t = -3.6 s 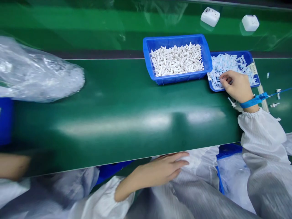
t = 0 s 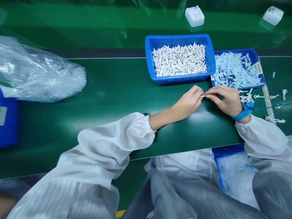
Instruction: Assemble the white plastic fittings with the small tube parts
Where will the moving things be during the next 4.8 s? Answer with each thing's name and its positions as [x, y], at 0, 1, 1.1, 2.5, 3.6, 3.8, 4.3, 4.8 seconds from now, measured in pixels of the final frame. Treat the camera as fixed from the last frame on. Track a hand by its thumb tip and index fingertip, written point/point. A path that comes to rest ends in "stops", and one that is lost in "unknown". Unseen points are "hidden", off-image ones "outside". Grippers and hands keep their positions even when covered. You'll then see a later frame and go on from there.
white plastic fitting: [202, 96] [201, 101] [200, 101] [201, 103] [199, 100] [198, 99] [197, 101] [195, 102]
small light blue tube: [205, 96] [204, 100] [203, 101] [205, 103] hidden hidden hidden hidden
left hand: [202, 97]/[205, 98] [201, 104]/[199, 101] [201, 104]/[199, 102] [202, 104]/[200, 105] [196, 100]/[195, 103] [195, 100]/[195, 102] [190, 75]/[193, 82] [183, 68]/[192, 70]
right hand: [205, 95]/[202, 95] [203, 99]/[200, 101] [203, 99]/[201, 101] [203, 101]/[200, 104] [203, 100]/[201, 106] [203, 100]/[199, 104] [202, 100]/[198, 104] [197, 102]/[200, 104]

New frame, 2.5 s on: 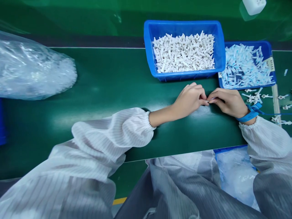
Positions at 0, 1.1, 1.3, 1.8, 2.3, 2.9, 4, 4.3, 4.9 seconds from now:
white plastic fitting: [206, 102] [203, 99] [203, 98] [201, 100] [199, 101] [242, 104] [241, 106] hidden hidden
small light blue tube: [209, 102] hidden hidden hidden hidden [247, 104] [234, 106] hidden hidden
white plastic fitting: hidden hidden hidden hidden [199, 59] [208, 104] [204, 104] stops
small light blue tube: hidden hidden hidden hidden hidden hidden [236, 80] [216, 100] [208, 103]
left hand: [206, 102]/[203, 103] [199, 98]/[199, 102] [199, 98]/[198, 101] [196, 71]/[199, 80] [187, 62]/[197, 65] [211, 104]/[210, 106] [203, 104]/[204, 105] stops
right hand: [207, 100]/[204, 103] [207, 99]/[204, 105] [207, 99]/[202, 103] [206, 99]/[202, 103] [200, 100]/[204, 102] [246, 104]/[248, 106] [227, 80]/[231, 82] [213, 101]/[213, 103] [208, 102]/[203, 106]

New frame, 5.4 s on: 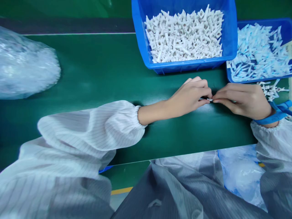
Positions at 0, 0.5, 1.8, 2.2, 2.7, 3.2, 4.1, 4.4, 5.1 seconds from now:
white plastic fitting: [210, 100] [210, 101] [211, 101] [210, 99] [204, 99] [212, 96] [258, 79] hidden hidden
small light blue tube: [213, 100] [212, 100] [212, 101] [213, 100] [215, 98] [217, 96] [271, 77] hidden hidden
left hand: [207, 100]/[209, 100] [208, 99]/[209, 103] [209, 100]/[208, 105] [207, 99]/[205, 102] [205, 100]/[201, 102] [211, 98]/[209, 99] [216, 83]/[226, 74] [193, 44]/[199, 44] [185, 47]/[198, 45]
right hand: [214, 100]/[208, 102] [217, 97]/[208, 104] [214, 103]/[206, 107] [214, 101]/[210, 105] [211, 100]/[202, 103] [213, 97]/[212, 97] [260, 82]/[259, 79] [269, 71]/[265, 68] [238, 74]/[238, 76]

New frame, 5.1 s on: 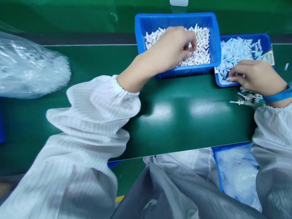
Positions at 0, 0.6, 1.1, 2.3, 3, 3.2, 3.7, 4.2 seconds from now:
white plastic fitting: [190, 49] [209, 68] [205, 99] [208, 98] [208, 100] [208, 99] [209, 98] [210, 97]
small light blue tube: [229, 78] [233, 73] [213, 99] [211, 96] [209, 99] [208, 99] [208, 98] hidden
left hand: [182, 55]/[193, 53] [210, 72]/[212, 73] [203, 100]/[206, 100] [206, 99]/[207, 99] [207, 100]/[205, 102] [206, 99]/[205, 103] [207, 98]/[206, 101] [210, 97]/[208, 101]
right hand: [229, 77]/[229, 79] [231, 73]/[232, 71] [211, 100]/[210, 102] [213, 96]/[208, 103] [212, 97]/[205, 103] [213, 96]/[202, 103] [216, 93]/[207, 99] [219, 93]/[209, 99]

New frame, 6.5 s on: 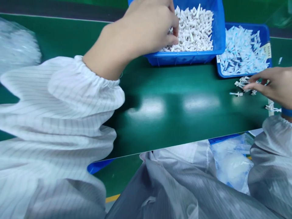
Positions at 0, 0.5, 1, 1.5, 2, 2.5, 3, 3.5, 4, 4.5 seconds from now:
white plastic fitting: [239, 84] [232, 85] [232, 85] [232, 85] [232, 85] [232, 85] hidden hidden hidden hidden
small light blue tube: [245, 88] [233, 90] [233, 90] [233, 90] [233, 90] [233, 90] hidden hidden hidden hidden
white plastic fitting: hidden hidden [179, 39] [187, 60] [194, 76] [199, 90] [198, 91] [199, 91] [200, 92] [202, 91]
small light blue tube: hidden hidden [230, 62] [223, 68] [232, 59] [222, 69] [209, 90] [206, 88] stops
left hand: [193, 31]/[176, 40] [193, 53]/[178, 37] [186, 28]/[177, 36] [209, 55]/[199, 59] [201, 90]/[199, 94] [201, 94]/[201, 92] [198, 93]/[197, 91] [198, 94]/[197, 93] [200, 94]/[199, 93] [202, 93]/[196, 95]
right hand: [241, 84]/[250, 80] [217, 71]/[218, 66] [225, 64]/[226, 64] [218, 71]/[219, 67] [228, 58]/[227, 59] [217, 73]/[214, 68] [205, 89]/[203, 92] [200, 90]/[197, 92] [203, 88]/[199, 93] [204, 85]/[199, 94]

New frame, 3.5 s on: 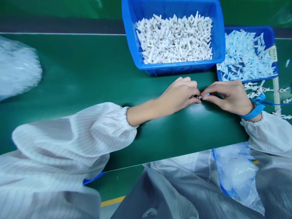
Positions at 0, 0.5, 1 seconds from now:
right hand: [201, 98]/[197, 100] [204, 95]/[199, 100] [205, 93]/[199, 102]

